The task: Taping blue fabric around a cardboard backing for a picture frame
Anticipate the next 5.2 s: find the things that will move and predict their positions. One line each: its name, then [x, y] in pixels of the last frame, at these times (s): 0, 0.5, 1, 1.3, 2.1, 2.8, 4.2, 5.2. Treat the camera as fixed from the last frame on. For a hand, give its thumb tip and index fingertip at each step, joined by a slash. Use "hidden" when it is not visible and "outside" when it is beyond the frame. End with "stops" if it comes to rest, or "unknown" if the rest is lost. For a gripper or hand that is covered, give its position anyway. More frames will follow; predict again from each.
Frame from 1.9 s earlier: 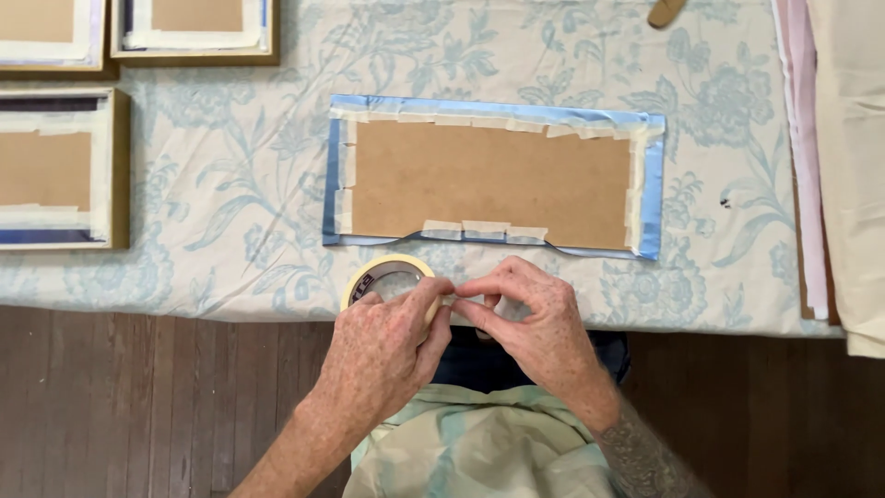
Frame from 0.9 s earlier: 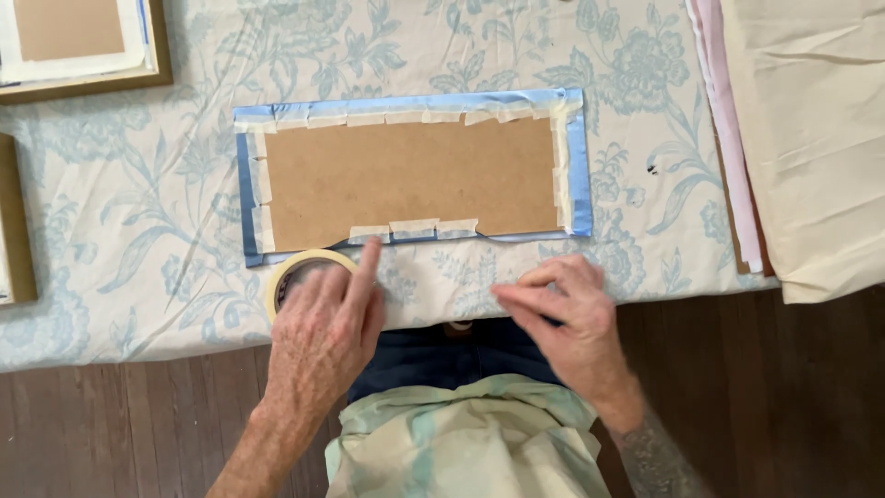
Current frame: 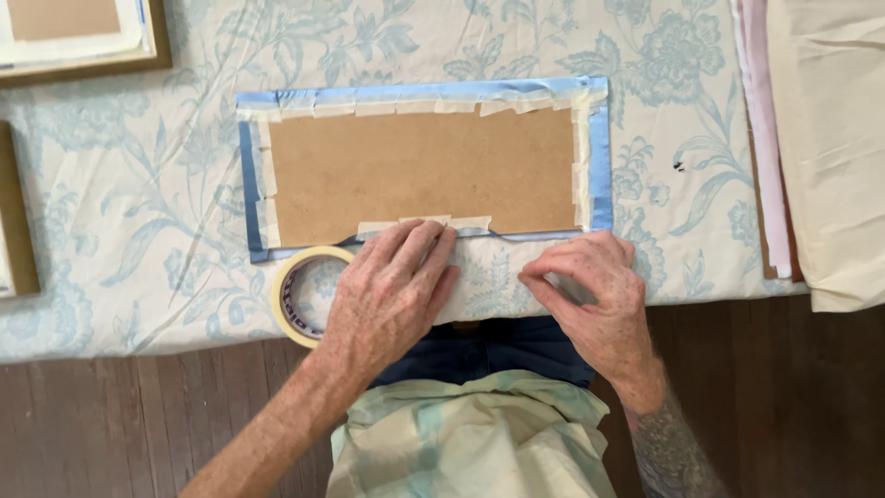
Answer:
short strip of masking tape: [536, 279] [521, 258] [517, 245] [517, 240] [519, 230] [518, 225] [508, 230] [507, 226]
left hand: [454, 266]/[453, 234] [494, 267]/[484, 246] [489, 240]/[479, 244] [491, 235]/[481, 242] [495, 229]/[487, 231] [487, 233]/[482, 234] [499, 220]/[479, 232] [473, 205]/[468, 229]
right hand: [520, 272]/[525, 270] [504, 260]/[520, 242] [509, 243]/[522, 243] [517, 236]/[528, 236] [516, 236]/[527, 212] [527, 226]/[529, 214] [517, 236]/[528, 225] [510, 234]/[535, 213]

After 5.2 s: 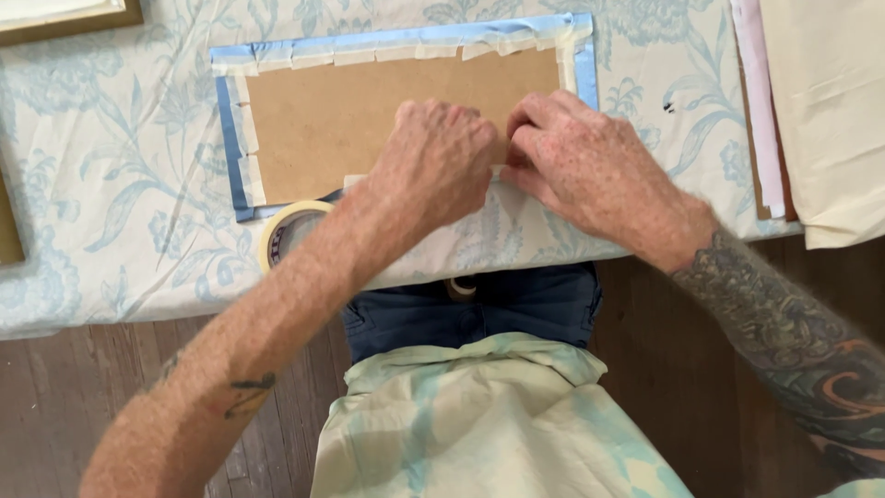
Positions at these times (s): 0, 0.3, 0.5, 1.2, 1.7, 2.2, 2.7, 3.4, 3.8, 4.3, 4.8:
short strip of masking tape: [498, 169] hidden hidden hidden [500, 177] [497, 181] [498, 176] [485, 183] [498, 176] stops
left hand: [463, 150]/[458, 175] [480, 156]/[464, 155] [477, 157]/[465, 155] [488, 150]/[471, 149] [482, 166]/[460, 139] [480, 174]/[466, 162] [471, 162]/[464, 159] [465, 172]/[452, 171] [469, 229]/[476, 167] [506, 257]/[483, 167] [346, 295]/[348, 259]
right hand: [501, 175]/[526, 153] [495, 169]/[532, 164] [489, 171]/[532, 159] [496, 170]/[541, 147] [517, 172]/[549, 159] [492, 174]/[556, 154] [530, 164]/[546, 152] [471, 183]/[527, 160] [494, 175]/[523, 151] [527, 166]/[536, 149] [380, 274]/[362, 212]

